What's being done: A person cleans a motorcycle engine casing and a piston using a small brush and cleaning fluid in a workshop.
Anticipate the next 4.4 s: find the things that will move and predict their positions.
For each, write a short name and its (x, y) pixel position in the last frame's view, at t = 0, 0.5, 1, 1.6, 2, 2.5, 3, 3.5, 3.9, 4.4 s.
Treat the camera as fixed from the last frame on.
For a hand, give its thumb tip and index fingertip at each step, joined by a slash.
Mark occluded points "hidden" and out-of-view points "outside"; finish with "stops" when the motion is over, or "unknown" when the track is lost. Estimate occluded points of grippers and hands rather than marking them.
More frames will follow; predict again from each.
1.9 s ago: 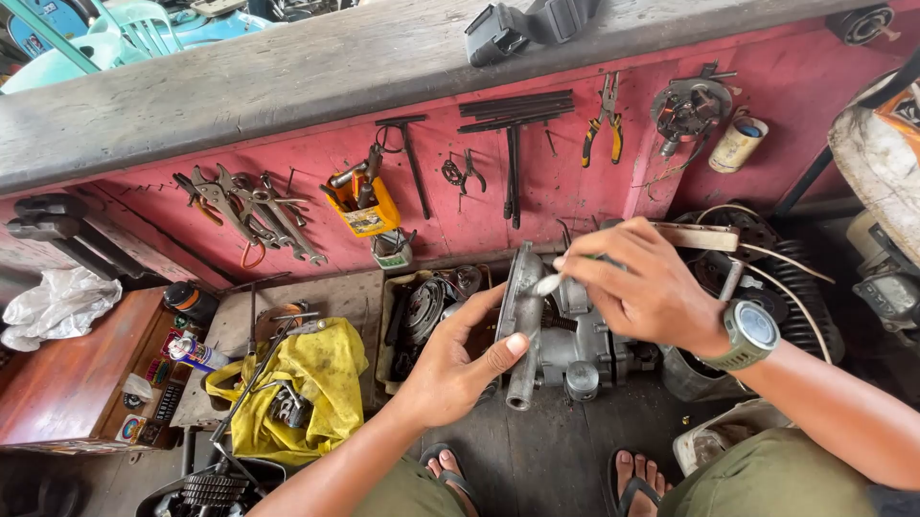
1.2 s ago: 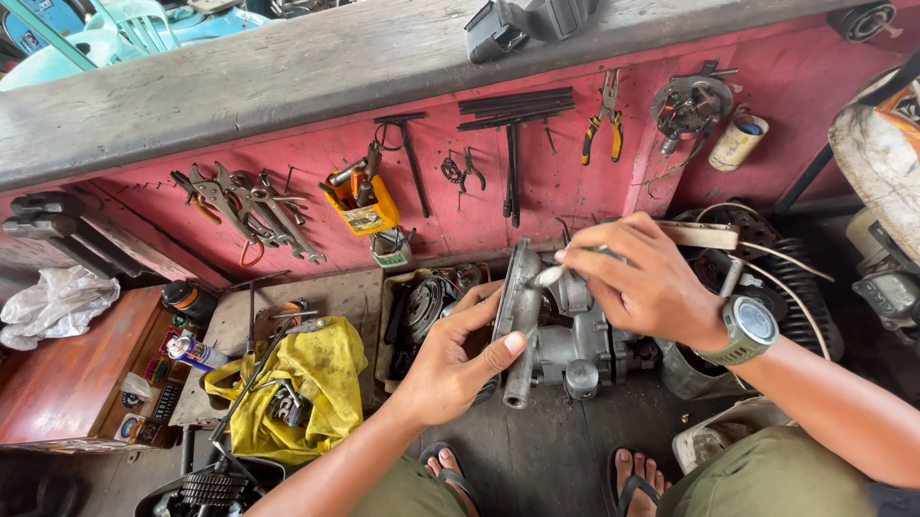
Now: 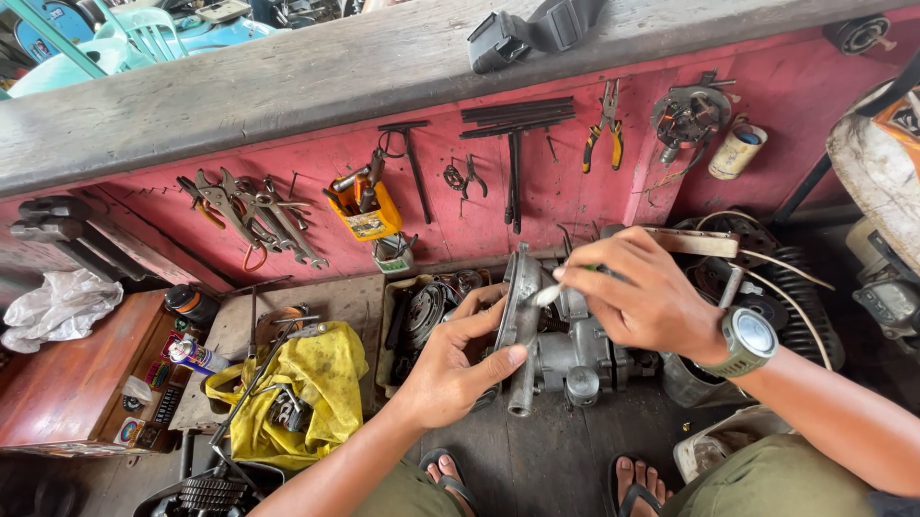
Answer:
right hand: (583, 281)/(562, 279) (579, 288)/(557, 284) (588, 272)/(565, 269) (586, 275)/(561, 273) (587, 270)/(565, 265) (591, 282)/(559, 282) (594, 271)/(561, 272) (593, 263)/(566, 260) (585, 269)/(563, 261) (590, 282)/(552, 281)

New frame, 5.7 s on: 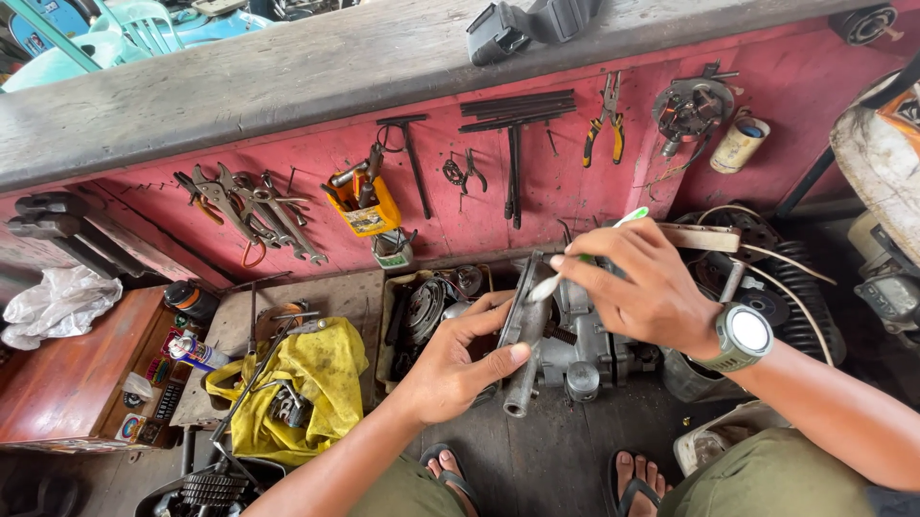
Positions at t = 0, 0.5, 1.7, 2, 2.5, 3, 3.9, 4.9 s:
left hand: (527, 348)/(546, 317) (527, 348)/(547, 313) (520, 345)/(539, 316) (520, 347)/(540, 314) (521, 337)/(537, 315) (514, 331)/(526, 300) (525, 336)/(495, 338) (520, 342)/(516, 318)
right hand: (591, 270)/(560, 265) (587, 268)/(562, 260) (592, 265)/(564, 259) (593, 265)/(567, 257) (597, 255)/(572, 243) (593, 254)/(568, 245) (587, 269)/(559, 264) (587, 265)/(557, 262)

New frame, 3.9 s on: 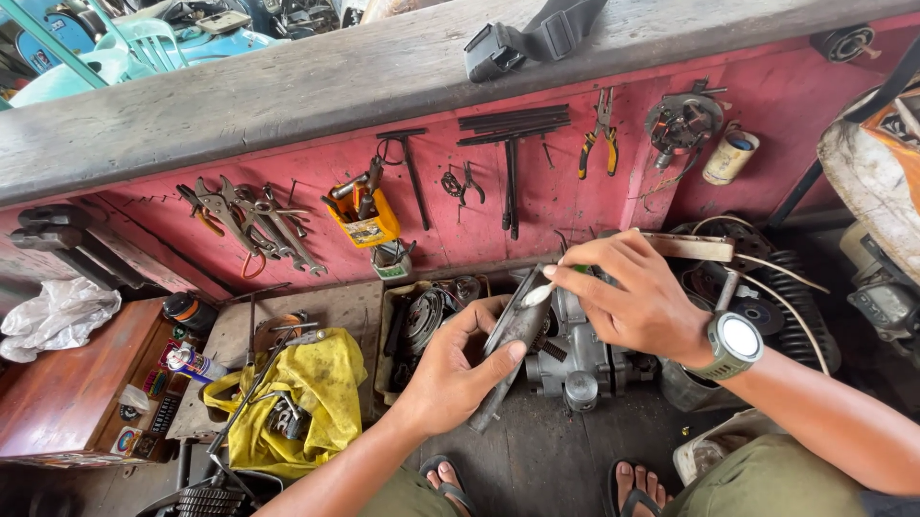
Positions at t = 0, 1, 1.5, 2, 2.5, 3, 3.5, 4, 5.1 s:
white and green toothbrush: (576, 271) (577, 269) (576, 274) (577, 273) (575, 278) (566, 274) (563, 286) (567, 276) (567, 288)
left hand: (520, 345)/(492, 348) (516, 351)/(512, 327) (520, 350)/(499, 340) (518, 350)/(510, 327) (521, 352)/(484, 349) (524, 350)/(491, 353) (517, 356)/(494, 354) (515, 357)/(491, 356) (515, 357)/(489, 362)
right hand: (580, 279)/(553, 275) (581, 276)/(551, 272) (578, 284)/(551, 279) (577, 283)/(550, 279) (577, 287)/(549, 282) (564, 278)/(543, 281) (560, 290)/(539, 293) (562, 281)/(544, 281) (562, 289)/(543, 291)

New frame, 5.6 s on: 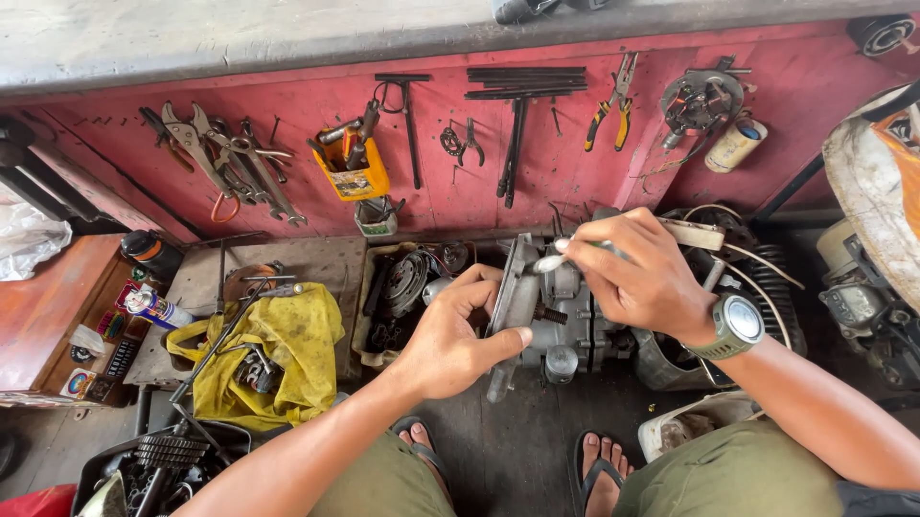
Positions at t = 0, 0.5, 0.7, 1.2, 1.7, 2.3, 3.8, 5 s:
left hand: (522, 332)/(492, 335) (522, 334)/(496, 336) (523, 335)/(494, 336) (523, 332)/(493, 332) (525, 328)/(497, 330) (524, 327)/(500, 331) (525, 320)/(501, 329) (512, 312)/(508, 313)
right hand: (581, 249)/(564, 250) (580, 260)/(556, 262) (585, 247)/(563, 249) (583, 259)/(555, 263) (596, 243)/(569, 241) (586, 259)/(563, 254) (583, 266)/(562, 258) (584, 270)/(560, 265)

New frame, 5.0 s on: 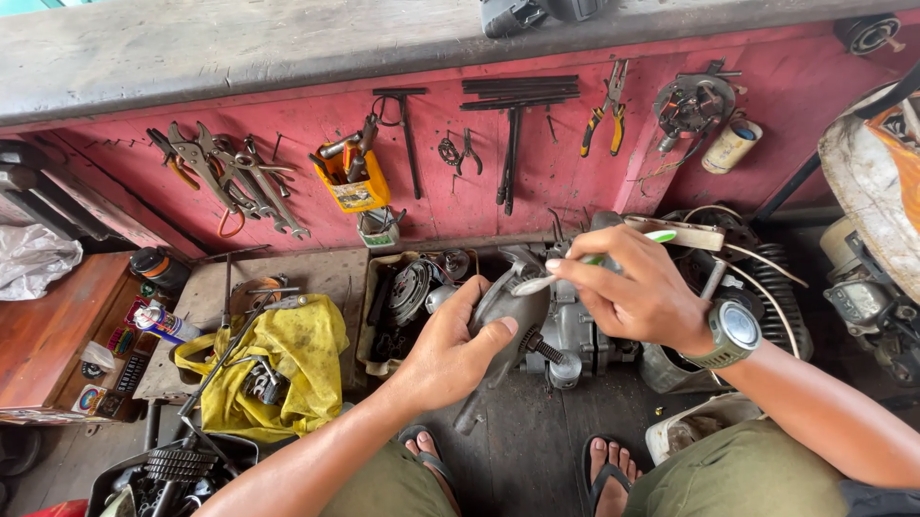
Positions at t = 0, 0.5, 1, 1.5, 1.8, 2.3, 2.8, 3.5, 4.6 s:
left hand: (508, 316)/(505, 318) (528, 330)/(502, 317) (530, 324)/(505, 314) (527, 325)/(505, 317) (526, 325)/(503, 316) (528, 332)/(497, 315) (522, 322)/(494, 313) (514, 321)/(494, 311) (515, 314)/(485, 314)

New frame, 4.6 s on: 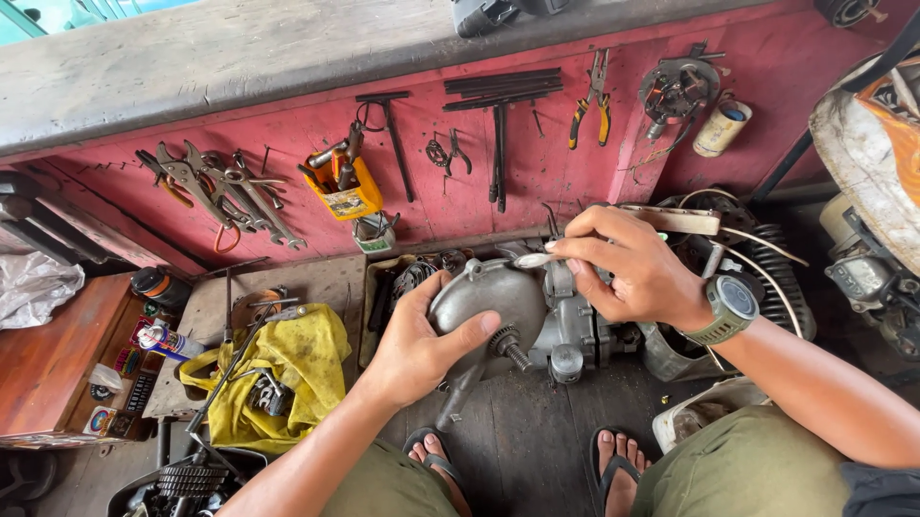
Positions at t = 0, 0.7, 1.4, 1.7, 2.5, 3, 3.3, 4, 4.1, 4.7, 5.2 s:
round gray metal engine cover: (487, 314) (474, 310) stops
white and green toothbrush: (579, 248) (593, 261) (593, 262) (593, 260) (585, 259) (589, 259) (582, 262) stops
left hand: (499, 314)/(471, 316) (490, 326)/(452, 329) (487, 331)/(456, 332) (486, 320)/(456, 323) (475, 299)/(457, 298) (470, 297)/(459, 291) (471, 295)/(460, 291) (473, 286)/(465, 289) (470, 287)/(463, 285) (468, 287)/(462, 284) (457, 285)/(449, 283)
right hand: (566, 256)/(547, 255) (572, 264)/(555, 267) (574, 266)/(556, 271) (576, 264)/(555, 270) (575, 266)/(552, 268) (572, 269)/(547, 271) (568, 275)/(538, 275) (564, 277)/(538, 276) (568, 266)/(544, 267) (567, 259)/(543, 258) (561, 267)/(537, 263)

